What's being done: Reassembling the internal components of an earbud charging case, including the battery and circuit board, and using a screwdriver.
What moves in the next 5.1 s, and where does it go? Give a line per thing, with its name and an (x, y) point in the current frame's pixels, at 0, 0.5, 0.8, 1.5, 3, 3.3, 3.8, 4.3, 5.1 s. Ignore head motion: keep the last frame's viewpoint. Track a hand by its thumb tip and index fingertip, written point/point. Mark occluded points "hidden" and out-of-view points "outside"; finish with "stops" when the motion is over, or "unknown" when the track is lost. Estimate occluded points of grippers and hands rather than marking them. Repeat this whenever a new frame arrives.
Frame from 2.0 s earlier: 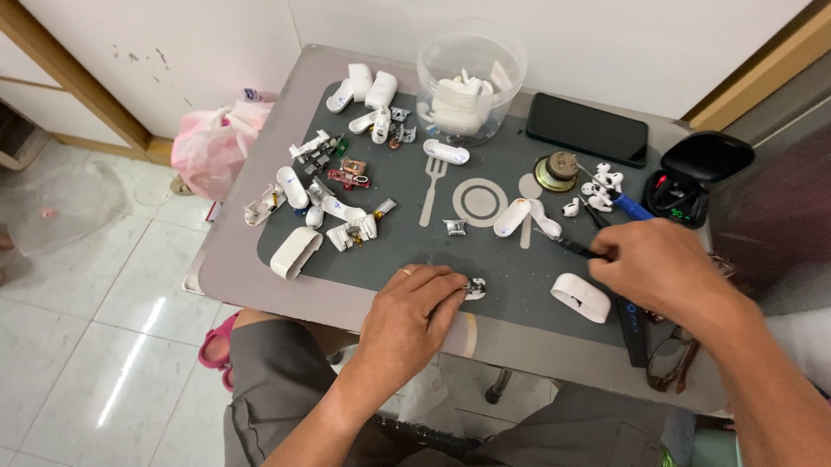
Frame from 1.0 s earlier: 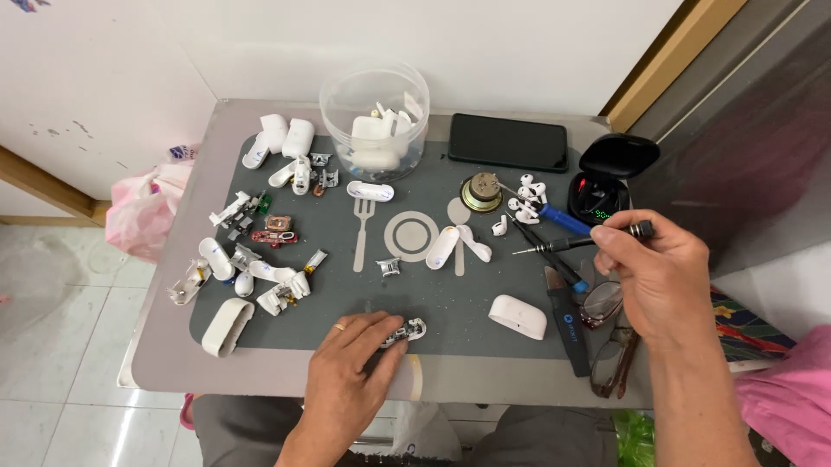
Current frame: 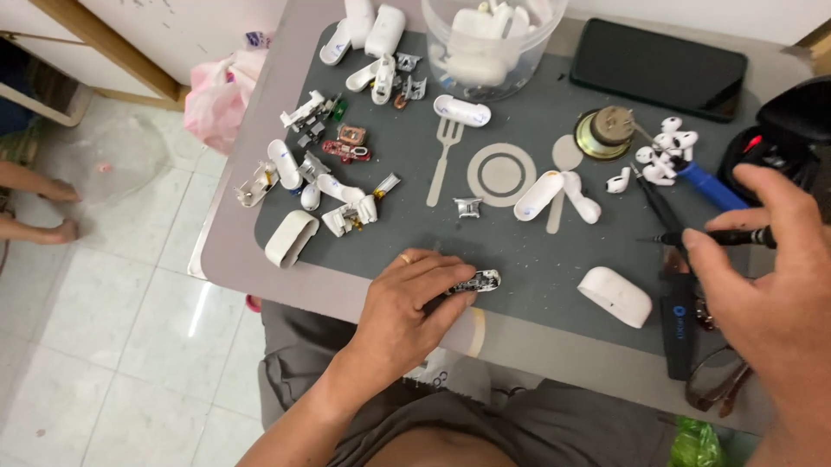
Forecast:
black precision screwdriver: (712, 239) (742, 218) (759, 157) (725, 138) (574, 287) (571, 285) (568, 286) (556, 287) (566, 288)
right hand: (708, 232)/(738, 171) (730, 202)/(770, 143) (764, 139)/outside (722, 126)/(781, 76) (561, 271)/(588, 228) (552, 269)/(583, 228) (551, 268)/(581, 226) (542, 275)/(552, 239) (552, 267)/(561, 238)

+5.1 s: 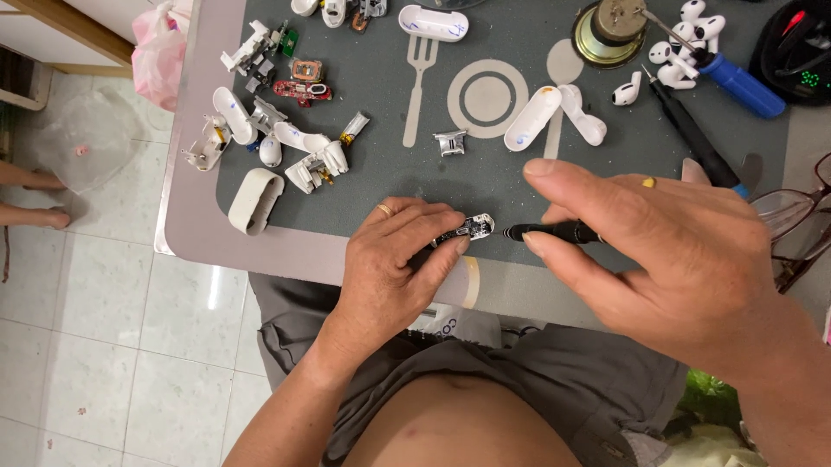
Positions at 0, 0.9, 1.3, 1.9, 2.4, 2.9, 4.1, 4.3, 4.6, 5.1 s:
black precision screwdriver: (558, 232) (546, 230) (546, 227) (566, 215) (581, 215) (587, 218) (619, 192) (618, 198) (616, 204) (590, 228)
earbud case inner assembly with circuit board: (467, 230) (469, 230) (470, 231) (467, 232) (462, 235) (463, 235) (485, 232) (488, 233) (487, 232) (463, 234)
left hand: (467, 240)/(461, 220) (466, 240)/(463, 222) (467, 241)/(466, 226) (465, 241)/(465, 222) (465, 244)/(464, 224) (470, 247)/(467, 225) (487, 221)/(487, 211) (491, 226)/(490, 215) (495, 229)/(491, 214) (490, 234)/(484, 214)
right hand: (542, 209)/(549, 172) (531, 208)/(532, 170) (527, 209)/(530, 167) (540, 214)/(559, 151) (558, 199)/(605, 130) (564, 199)/(608, 132) (610, 170)/(672, 77) (607, 178)/(673, 83) (602, 188)/(669, 94) (575, 212)/(638, 140)

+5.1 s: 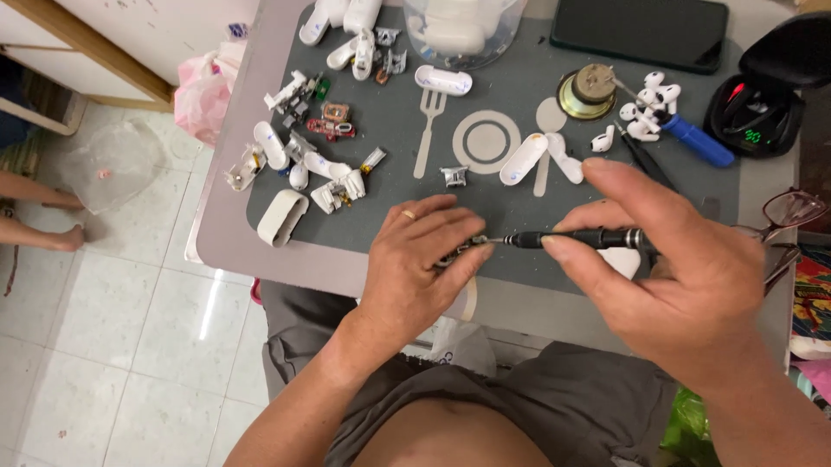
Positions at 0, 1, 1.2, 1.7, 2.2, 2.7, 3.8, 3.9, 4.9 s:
black precision screwdriver: (566, 240) (538, 247) (535, 246) (512, 250) hidden hidden hidden hidden hidden
left hand: (485, 248)/(480, 231) (463, 259)/(459, 242) (463, 259)/(459, 243) (462, 260)/(458, 243) (461, 260)/(456, 243) (458, 258)/(454, 241) (459, 259)/(454, 240) (460, 260)/(456, 241) (453, 263)/(453, 240)
right hand: (555, 229)/(599, 170) (528, 238)/(538, 190) (527, 234)/(533, 192) (506, 238)/(494, 199) (483, 229)/(437, 205) (465, 235)/(440, 210) (469, 230)/(433, 220) (468, 236)/(441, 217) (470, 233)/(455, 208)

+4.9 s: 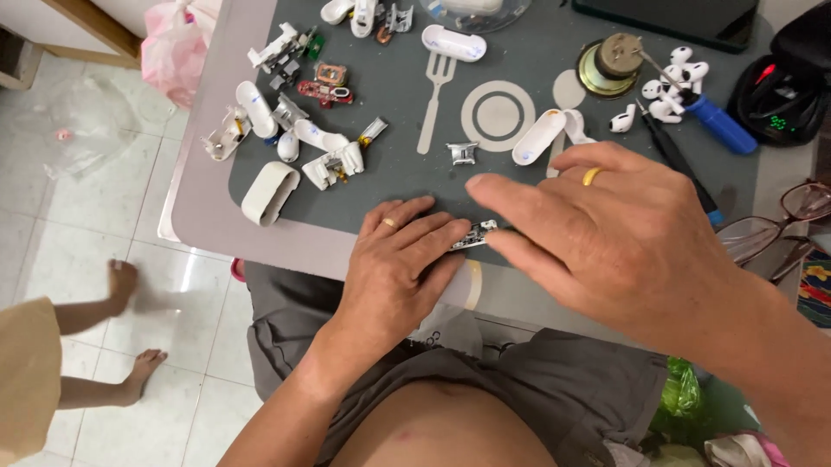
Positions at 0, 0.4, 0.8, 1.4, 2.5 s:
earbud case inner assembly with circuit board: (473, 236) (475, 238) hidden hidden (508, 210)
left hand: (462, 250)/(464, 225) (465, 260)/(466, 229) (459, 251)/(467, 231) (463, 251)/(467, 233) (487, 215)/(494, 198)
right hand: (493, 221)/(480, 193) (493, 226)/(473, 192) (516, 209)/(474, 189) (537, 220)/(480, 186) (694, 453)/(689, 423)

